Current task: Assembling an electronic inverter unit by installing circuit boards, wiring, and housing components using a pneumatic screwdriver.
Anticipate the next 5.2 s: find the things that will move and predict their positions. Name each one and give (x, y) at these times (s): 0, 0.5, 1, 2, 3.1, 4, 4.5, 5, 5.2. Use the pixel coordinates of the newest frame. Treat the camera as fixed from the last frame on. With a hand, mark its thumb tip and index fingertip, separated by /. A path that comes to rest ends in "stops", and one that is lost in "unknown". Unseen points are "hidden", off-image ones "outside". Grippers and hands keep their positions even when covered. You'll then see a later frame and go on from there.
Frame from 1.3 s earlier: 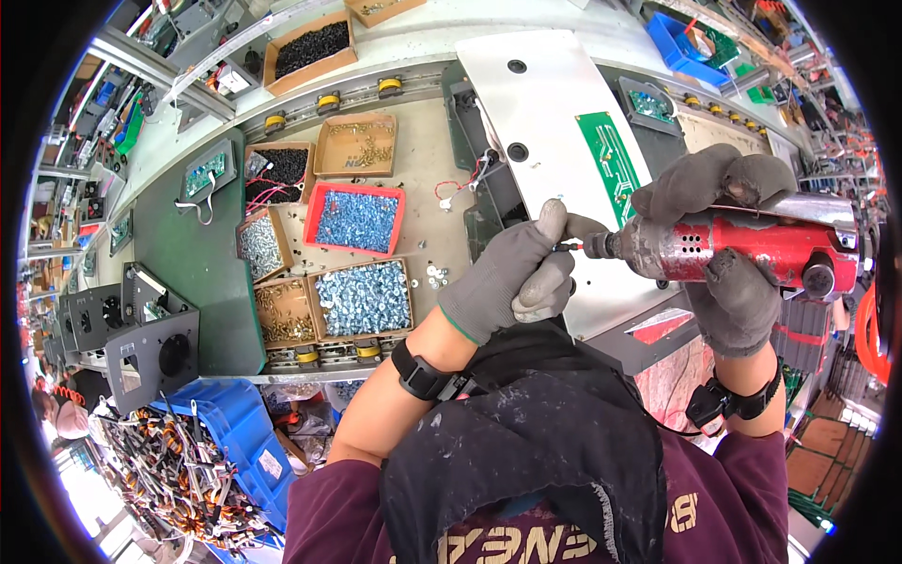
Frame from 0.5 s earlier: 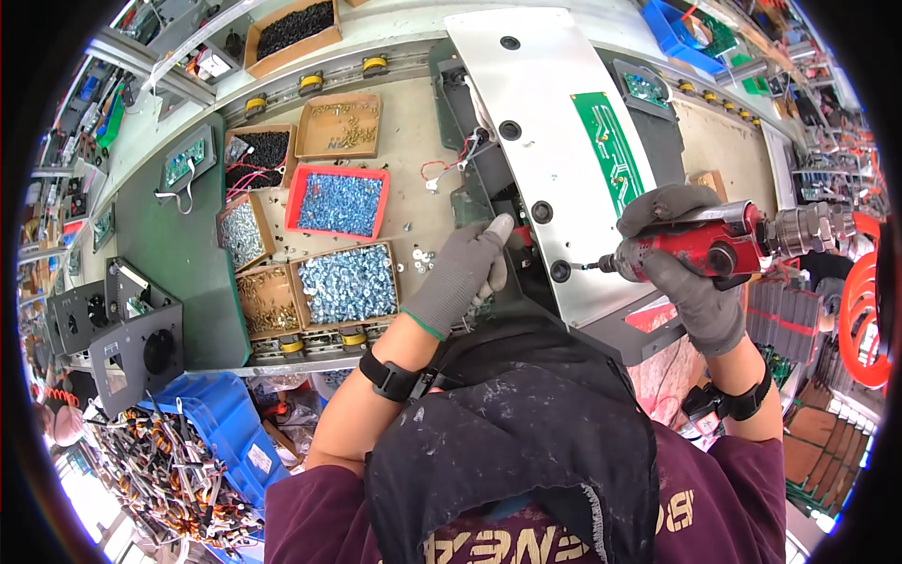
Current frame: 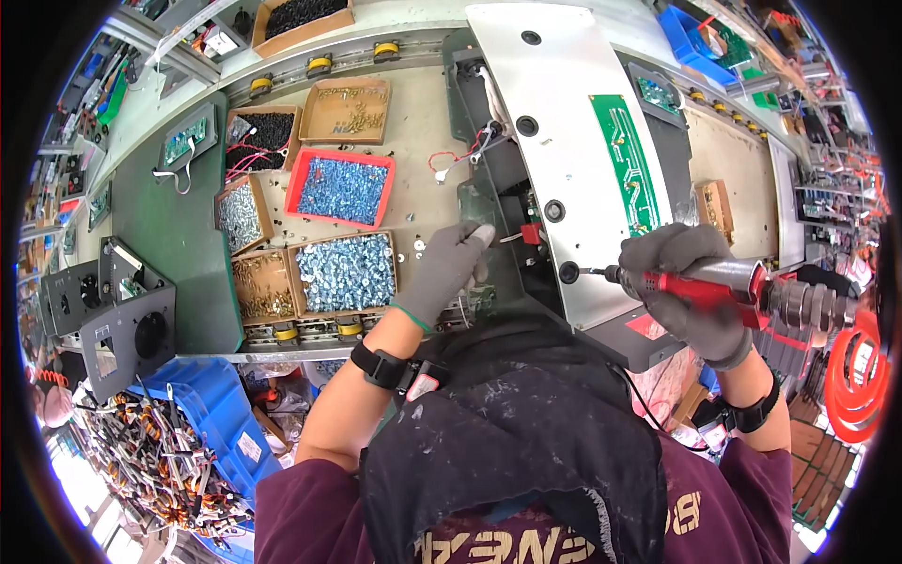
red pneumatic screwdriver: (700, 286) (699, 283) (816, 338) hidden hidden hidden hidden hidden hidden
inverter housing with silver panel and green circuit board: (575, 169) (575, 169) (575, 169) (575, 169) (575, 169) (587, 140) (566, 113) (557, 114) (557, 116)
red wire with white connector: hidden hidden hidden hidden hidden (556, 40) (506, 24) hidden hidden
left hand: (488, 230)/(488, 245) (460, 319)/(475, 305) (476, 315)/(483, 308) (531, 217)/(532, 217) (448, 185)/(457, 190) (547, 29)/(546, 33) (515, 12)/(522, 15) (520, 72)/(538, 61) (524, 65)/(540, 61)
right hand: (649, 297)/(666, 265) (666, 315)/(674, 249) (847, 368)/(856, 337) (665, 349)/(676, 345) (639, 158)/(643, 149) (624, 125)/(648, 112) (620, 93)/(650, 73) (553, 73)/(566, 44) (553, 74)/(566, 47)

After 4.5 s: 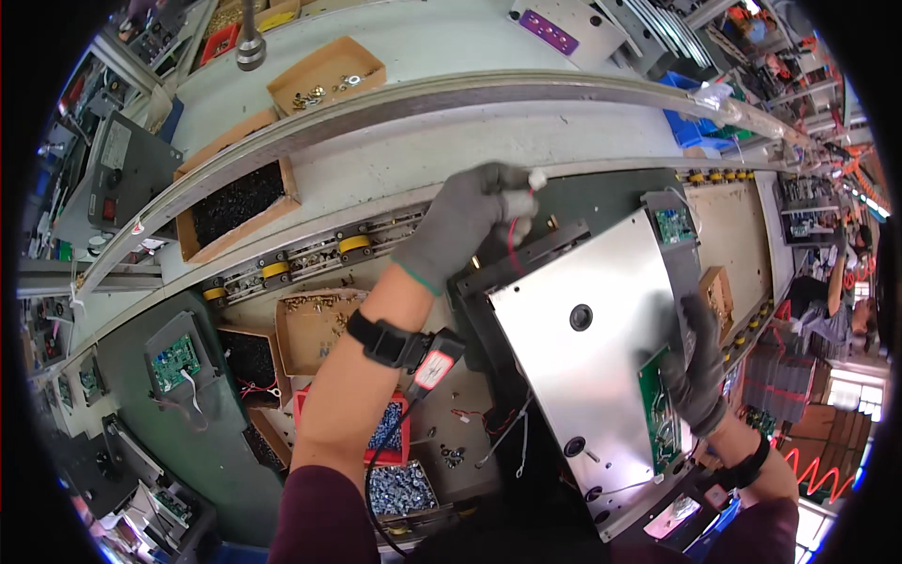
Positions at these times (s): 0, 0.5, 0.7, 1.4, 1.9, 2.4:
inverter housing with silver panel and green circuit board: (599, 369) (588, 369) (588, 368) (587, 369) (585, 364) (578, 369)
left hand: (530, 210)/(534, 198) (545, 320)/(561, 283) (549, 307)/(561, 272) (558, 311)/(572, 269) (552, 323)/(562, 279) (523, 312)/(536, 277)
right hand: (666, 360)/(696, 296) (596, 360)/(611, 300) (594, 358)/(609, 300) (592, 355)/(607, 300) (595, 356)/(613, 292) (588, 366)/(606, 284)

